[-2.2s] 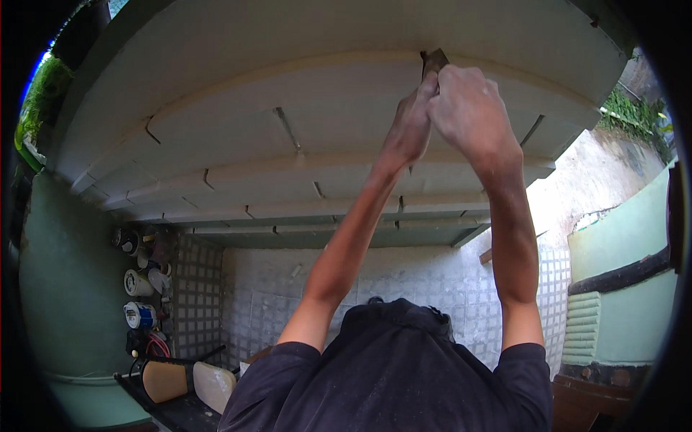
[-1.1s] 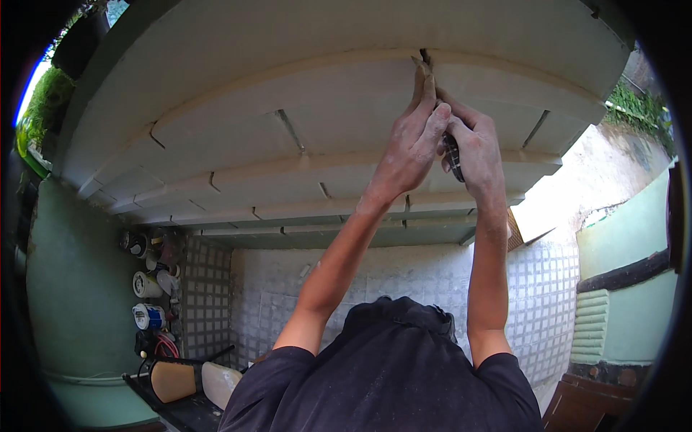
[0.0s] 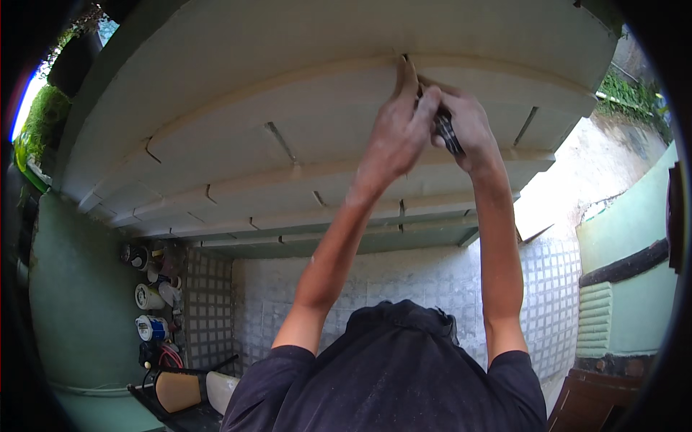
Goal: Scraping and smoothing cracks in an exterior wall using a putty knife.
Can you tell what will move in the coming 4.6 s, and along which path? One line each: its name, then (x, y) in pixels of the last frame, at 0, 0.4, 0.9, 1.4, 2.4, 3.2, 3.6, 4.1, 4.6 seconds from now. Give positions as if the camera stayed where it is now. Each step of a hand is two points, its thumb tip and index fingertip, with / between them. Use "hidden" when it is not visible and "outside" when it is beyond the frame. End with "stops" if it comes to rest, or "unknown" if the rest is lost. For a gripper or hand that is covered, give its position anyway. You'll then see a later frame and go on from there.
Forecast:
putty knife with black handle: (429, 105) (428, 113) (411, 89) (410, 226) (408, 198) (411, 194) (411, 190) (412, 189) (410, 196)
left hand: (432, 97)/(406, 77) (432, 97)/(411, 78) (408, 90)/(409, 93) (405, 212)/(397, 193) (410, 192)/(402, 175) (408, 194)/(400, 178) (407, 192)/(401, 178) (406, 192)/(402, 180) (407, 198)/(400, 180)
right hand: (432, 87)/(417, 98) (430, 99)/(413, 109) (423, 96)/(420, 103) (409, 222)/(404, 204) (404, 196)/(399, 178) (407, 196)/(405, 176) (406, 190)/(404, 171) (406, 190)/(407, 166) (406, 201)/(408, 177)

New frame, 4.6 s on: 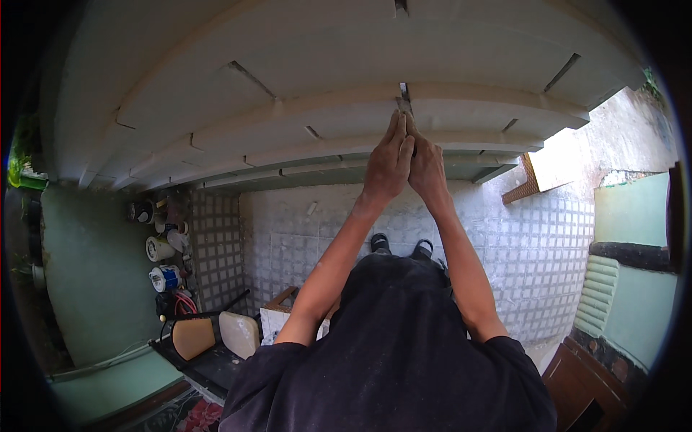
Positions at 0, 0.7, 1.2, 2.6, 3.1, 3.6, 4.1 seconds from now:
left hand: (407, 137)/(400, 114) (407, 125)/(400, 105) (397, 125)/(393, 107) (430, 118)/(418, 114) (429, 120)/(416, 103) (425, 121)/(414, 116) (424, 117)/(413, 106)
right hand: (406, 141)/(410, 112) (408, 119)/(404, 96) (406, 128)/(405, 101) (418, 121)/(405, 117) (414, 117)/(406, 106) (407, 123)/(402, 124) (409, 119)/(405, 110)

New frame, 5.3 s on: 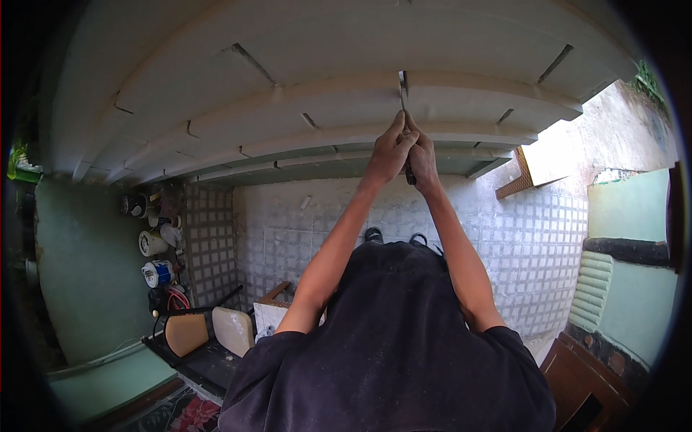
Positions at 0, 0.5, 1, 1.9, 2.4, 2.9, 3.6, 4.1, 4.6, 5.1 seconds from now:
left hand: (414, 136)/(400, 113) (416, 133)/(404, 111) (407, 119)/(401, 105) (410, 133)/(408, 117) (406, 130)/(400, 112) (398, 127)/(395, 109) (395, 127)/(395, 111) (392, 133)/(394, 117) (393, 132)/(396, 119) (393, 143)/(396, 133)
right hand: (404, 137)/(405, 112) (409, 130)/(405, 107) (406, 118)/(401, 97) (409, 134)/(405, 112) (403, 128)/(401, 108) (395, 128)/(399, 104) (395, 128)/(401, 106) (392, 132)/(398, 113) (394, 131)/(399, 113) (393, 145)/(403, 127)

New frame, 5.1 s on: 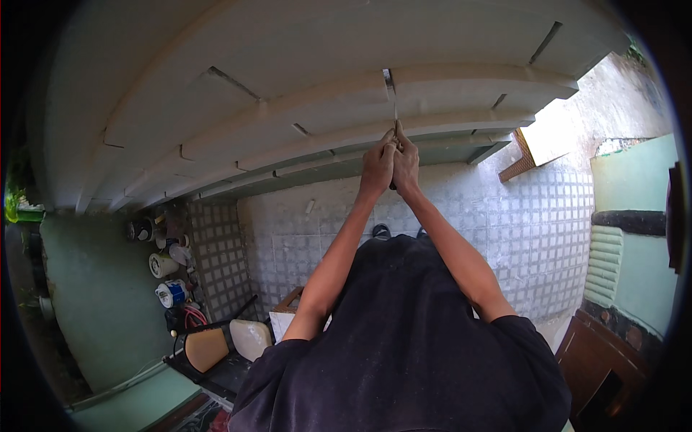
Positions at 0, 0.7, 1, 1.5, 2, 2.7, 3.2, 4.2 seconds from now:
putty knife with black handle: (396, 138) (399, 123) (399, 120) (398, 118) (396, 116) (406, 127) (408, 124) (408, 118)
left hand: (388, 143)/(390, 132) (396, 127)/(394, 112) (396, 127)/(392, 110) (393, 123)/(393, 108) (389, 121)/(390, 107) (410, 129)/(409, 130) (413, 127)/(411, 127) (407, 121)/(401, 108)
right hand: (388, 145)/(397, 125) (395, 126)/(395, 102) (396, 124)/(395, 100) (395, 120)/(395, 100) (392, 117)/(393, 97) (405, 130)/(399, 111) (407, 127)/(399, 110) (405, 120)/(398, 103)

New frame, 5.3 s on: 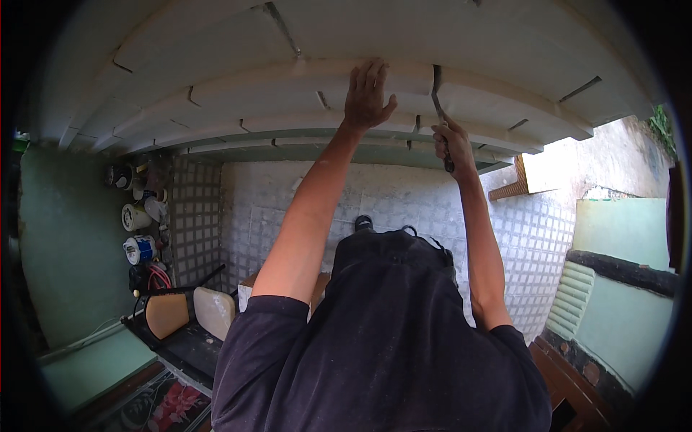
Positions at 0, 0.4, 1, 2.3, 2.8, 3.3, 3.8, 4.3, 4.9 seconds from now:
putty knife with black handle: (442, 121) (457, 119) (454, 120) (433, 114) (436, 111) (433, 108) (437, 159) (422, 324) (450, 303)
left hand: (394, 96)/(385, 67) (393, 96)/(385, 68) (392, 96)/(384, 68) (392, 97)/(386, 68) (396, 97)/(388, 67) (394, 99)/(386, 68) (390, 103)/(381, 70) (364, 104)/(357, 75) (391, 100)/(385, 68)
right hand: (437, 125)/(433, 120) (451, 123)/(445, 114) (449, 129)/(445, 114) (424, 110)/(426, 98) (427, 105)/(429, 95) (424, 99)/(427, 87) (429, 155)/(427, 150) (416, 315)/(415, 316) (445, 299)/(445, 296)

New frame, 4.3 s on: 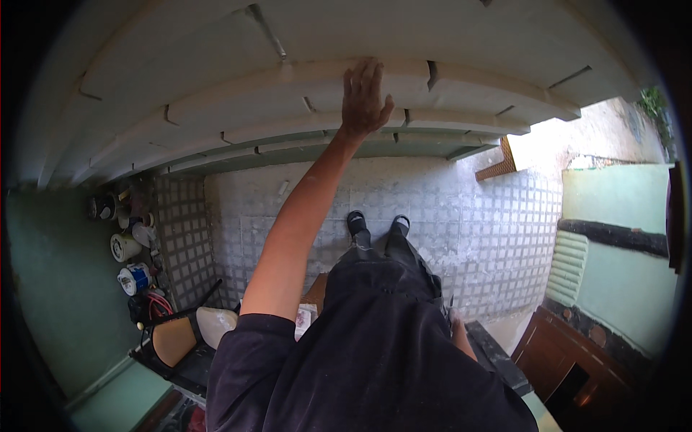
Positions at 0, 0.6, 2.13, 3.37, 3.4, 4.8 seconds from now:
putty knife with black handle: (452, 316) (480, 295) (440, 131) (439, 131) (439, 132) (446, 142)
left hand: (390, 98)/(381, 68) (419, 93)/(410, 60) (390, 142)/(381, 108) stops
right hand: (446, 307)/(445, 308) (475, 291)/(475, 288) (435, 136)/(440, 122) (434, 142)/(440, 127) (434, 141)/(440, 126) (443, 146)/(445, 124)

